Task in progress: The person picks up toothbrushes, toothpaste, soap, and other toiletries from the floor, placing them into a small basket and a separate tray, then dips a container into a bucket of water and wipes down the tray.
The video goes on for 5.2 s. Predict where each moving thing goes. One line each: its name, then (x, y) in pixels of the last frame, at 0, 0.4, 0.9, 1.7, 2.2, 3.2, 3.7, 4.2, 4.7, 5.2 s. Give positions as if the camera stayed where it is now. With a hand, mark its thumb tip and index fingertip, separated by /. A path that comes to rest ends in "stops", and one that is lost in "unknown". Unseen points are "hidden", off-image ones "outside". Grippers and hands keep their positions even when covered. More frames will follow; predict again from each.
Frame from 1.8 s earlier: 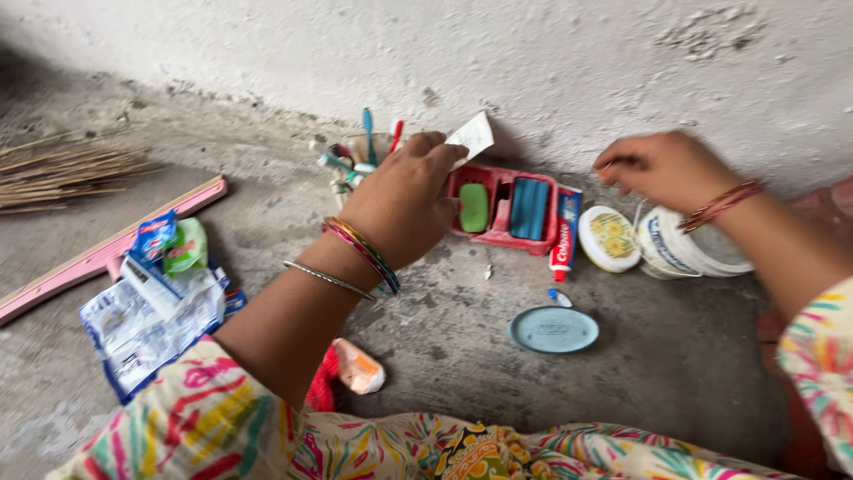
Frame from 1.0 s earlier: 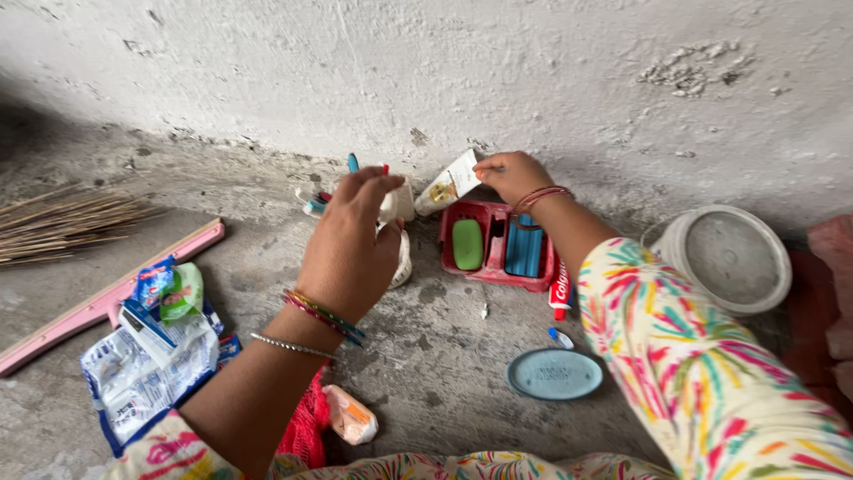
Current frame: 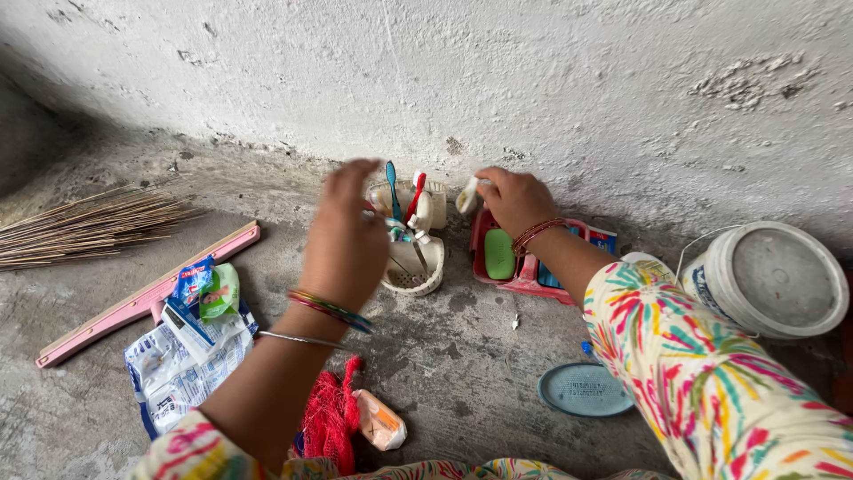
white cream tube with yellow label: (469, 195) (459, 241) stops
white toothbrush basket with brushes: (408, 237) (408, 237) (390, 233) hidden outside (247, 233) outside (281, 257) (330, 291) (309, 309)
left hand: (380, 214)/(382, 167) (352, 221)/(350, 175) (358, 220)/(356, 176) (551, 184)/(535, 164) (590, 174)/(584, 151) (247, 172)/(230, 116) (20, 289)/outside (75, 273)/(61, 228) (124, 271)/(116, 235) (151, 268)/(144, 237)
right hand: (482, 190)/(480, 181) (434, 241)/(437, 238) (429, 238)/(428, 229) (738, 168)/(710, 140) (811, 185)/(777, 180) (479, 145)/(489, 38) (256, 266)/(240, 231) (361, 263)/(369, 249) (386, 301)/(403, 283) (347, 335)/(364, 333)

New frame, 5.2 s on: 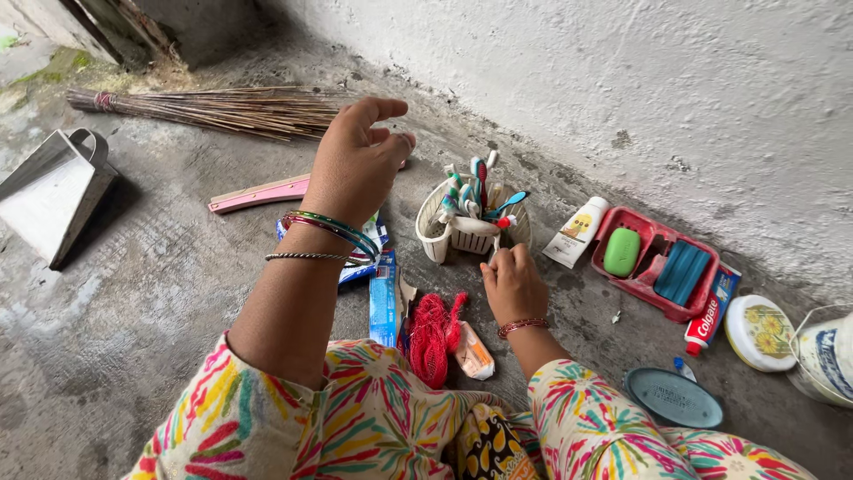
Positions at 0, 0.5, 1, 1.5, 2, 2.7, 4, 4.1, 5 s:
red mesh scrubber: (432, 336) (431, 334) (453, 300) (566, 338) (598, 337) stops
left hand: (410, 138)/(405, 111) (433, 140)/(427, 108) (445, 144)/(437, 112) (500, 154)/(498, 115) (618, 159)/(638, 137) (651, 165)/(667, 65) outside outside unknown
right hand: (481, 265)/(499, 269) (454, 321)/(446, 315) (459, 273)/(461, 268) (588, 300)/(586, 285) (714, 209)/(707, 204) (752, 102)/outside (217, 329)/(121, 218) (35, 462)/outside unknown

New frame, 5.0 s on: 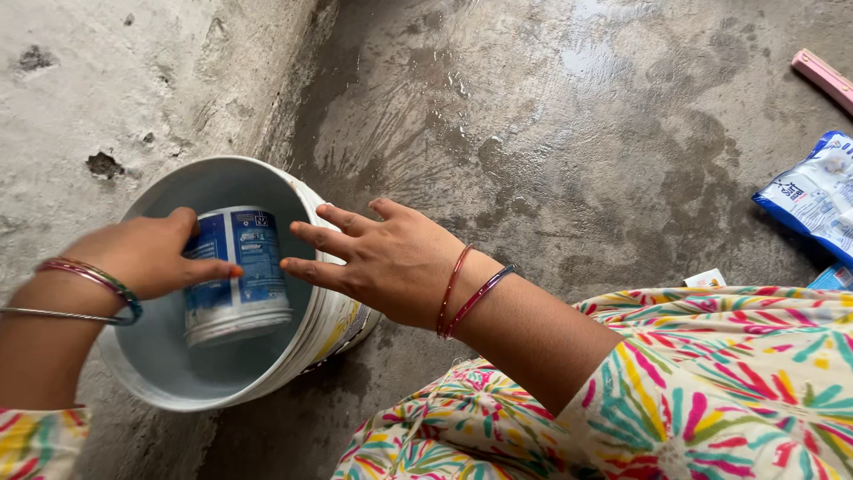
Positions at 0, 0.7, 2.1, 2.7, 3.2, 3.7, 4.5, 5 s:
small blue and white container: (236, 275) (257, 273) (226, 191) outside outside outside outside outside
left hand: (233, 277)/(181, 244) (237, 342)/(247, 207) (292, 97)/(292, 80) outside outside outside outside outside
right hand: (362, 287)/(286, 263) (376, 290)/(317, 265) (394, 274)/(339, 238) outside outside outside outside outside

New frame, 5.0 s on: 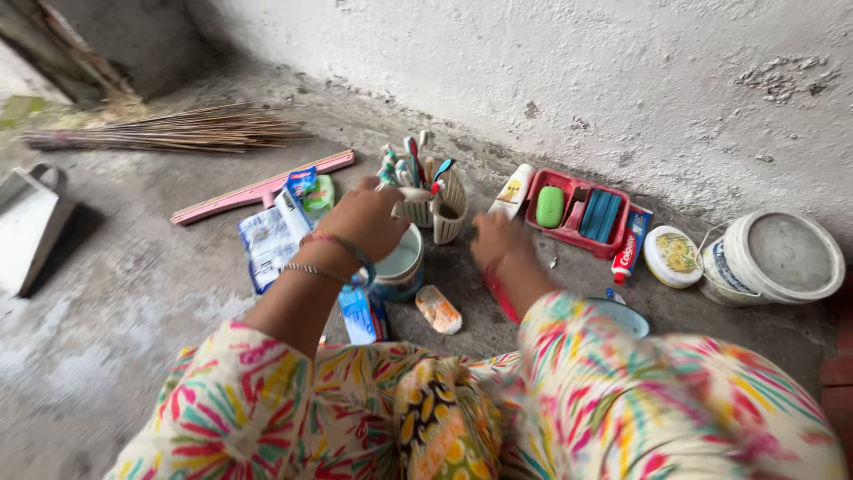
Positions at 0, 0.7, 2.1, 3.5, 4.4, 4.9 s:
red mesh scrubber: (500, 293) (483, 258) (528, 297) stops
small blue and white container: (397, 263) (381, 251) (479, 261) stops
red perforated soap tray: (576, 213) (576, 213) (586, 191) (571, 150) stops
blue ridged soap bar: (600, 216) (600, 216) (600, 216) (575, 218) (617, 196) (603, 204)
green soap bar: (549, 205) (549, 205) (549, 205) (549, 205) (549, 205) (506, 215)
left hand: (414, 219)/(408, 194) (349, 249)/(340, 236) (519, 195)/(511, 165) (471, 225)/(477, 203) stops
right hand: (476, 243)/(478, 222) (480, 280)/(490, 240) (567, 216)/(587, 223) (568, 203)/(619, 191) (620, 189)/(648, 183) (508, 210)/(519, 193)

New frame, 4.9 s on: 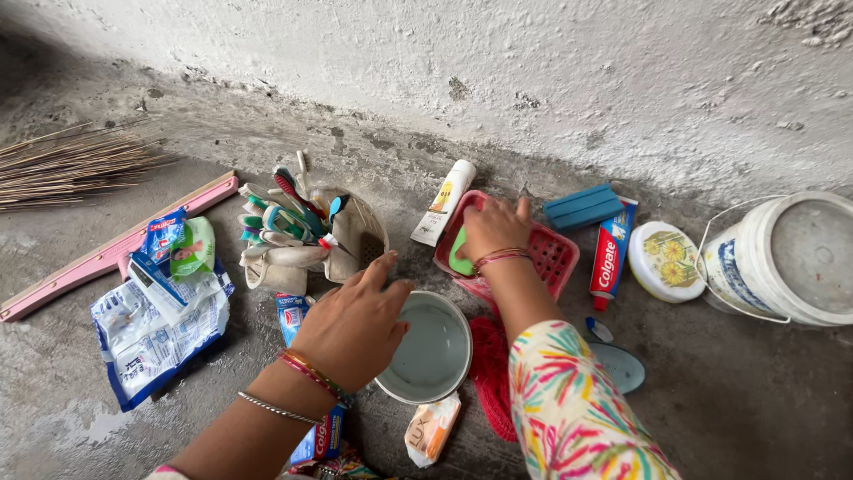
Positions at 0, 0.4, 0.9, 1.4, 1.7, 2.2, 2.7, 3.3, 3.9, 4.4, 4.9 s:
red perforated soap tray: (513, 256) (513, 256) (499, 267) (507, 245) hidden outside outside outside outside outside hidden
green soap bar: (461, 251) (473, 223) (522, 207) stops
left hand: (404, 331)/(410, 283) (398, 331)/(402, 287) (401, 326)/(405, 281) (435, 300)/(421, 266) (330, 261)/(333, 239) (148, 385)/(158, 392) (123, 376)/(143, 364) (82, 360)/(103, 361) (204, 398)/(202, 381) (139, 409)/(147, 351) (66, 394)/(122, 374)
right hand: (462, 246)/(473, 219) (467, 244)/(482, 205) (548, 238)/(567, 213) (586, 187)/(596, 178) (455, 207)/(462, 198) (372, 254)/(361, 274) outside/(96, 433) (138, 442)/(107, 427) (445, 287)/(446, 283) (139, 458)/(148, 393) outside/(57, 456)

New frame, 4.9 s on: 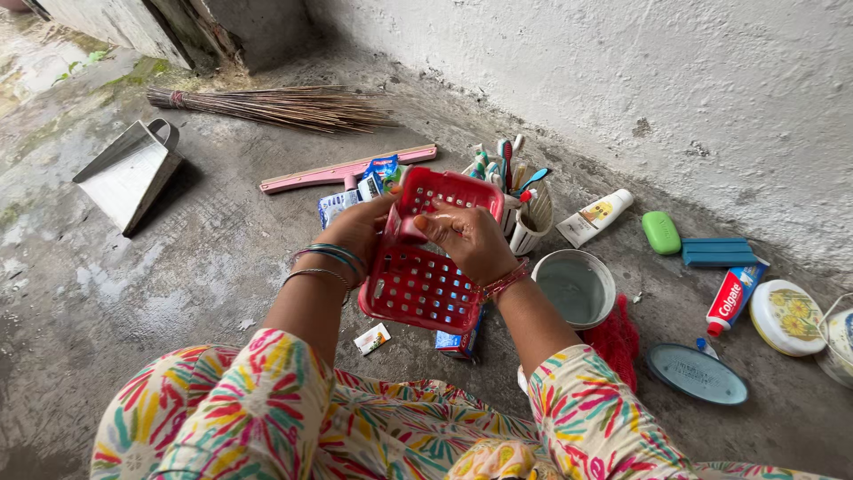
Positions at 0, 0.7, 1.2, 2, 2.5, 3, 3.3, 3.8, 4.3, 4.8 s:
red perforated soap tray: (432, 251) (432, 247) (439, 250) (458, 254) (468, 242) (474, 243) (474, 250) (451, 228) (458, 238) (467, 230)
left hand: (391, 204)/(409, 211) (413, 207)/(412, 206) (418, 213)/(418, 215) (447, 220)/(445, 212) (460, 211)/(458, 202) (453, 214)/(448, 203) (449, 222)/(448, 203) (417, 203)/(420, 180) (430, 204)/(431, 195) (464, 199)/(464, 185)
right hand: (413, 229)/(409, 222) (416, 237)/(421, 192) (432, 226)/(442, 191) (503, 218)/(535, 215) (498, 236)/(502, 233) (596, 253)/(583, 250) (507, 187)/(504, 187) (420, 225)/(428, 201) (408, 212)/(421, 184) (459, 183)/(456, 171)

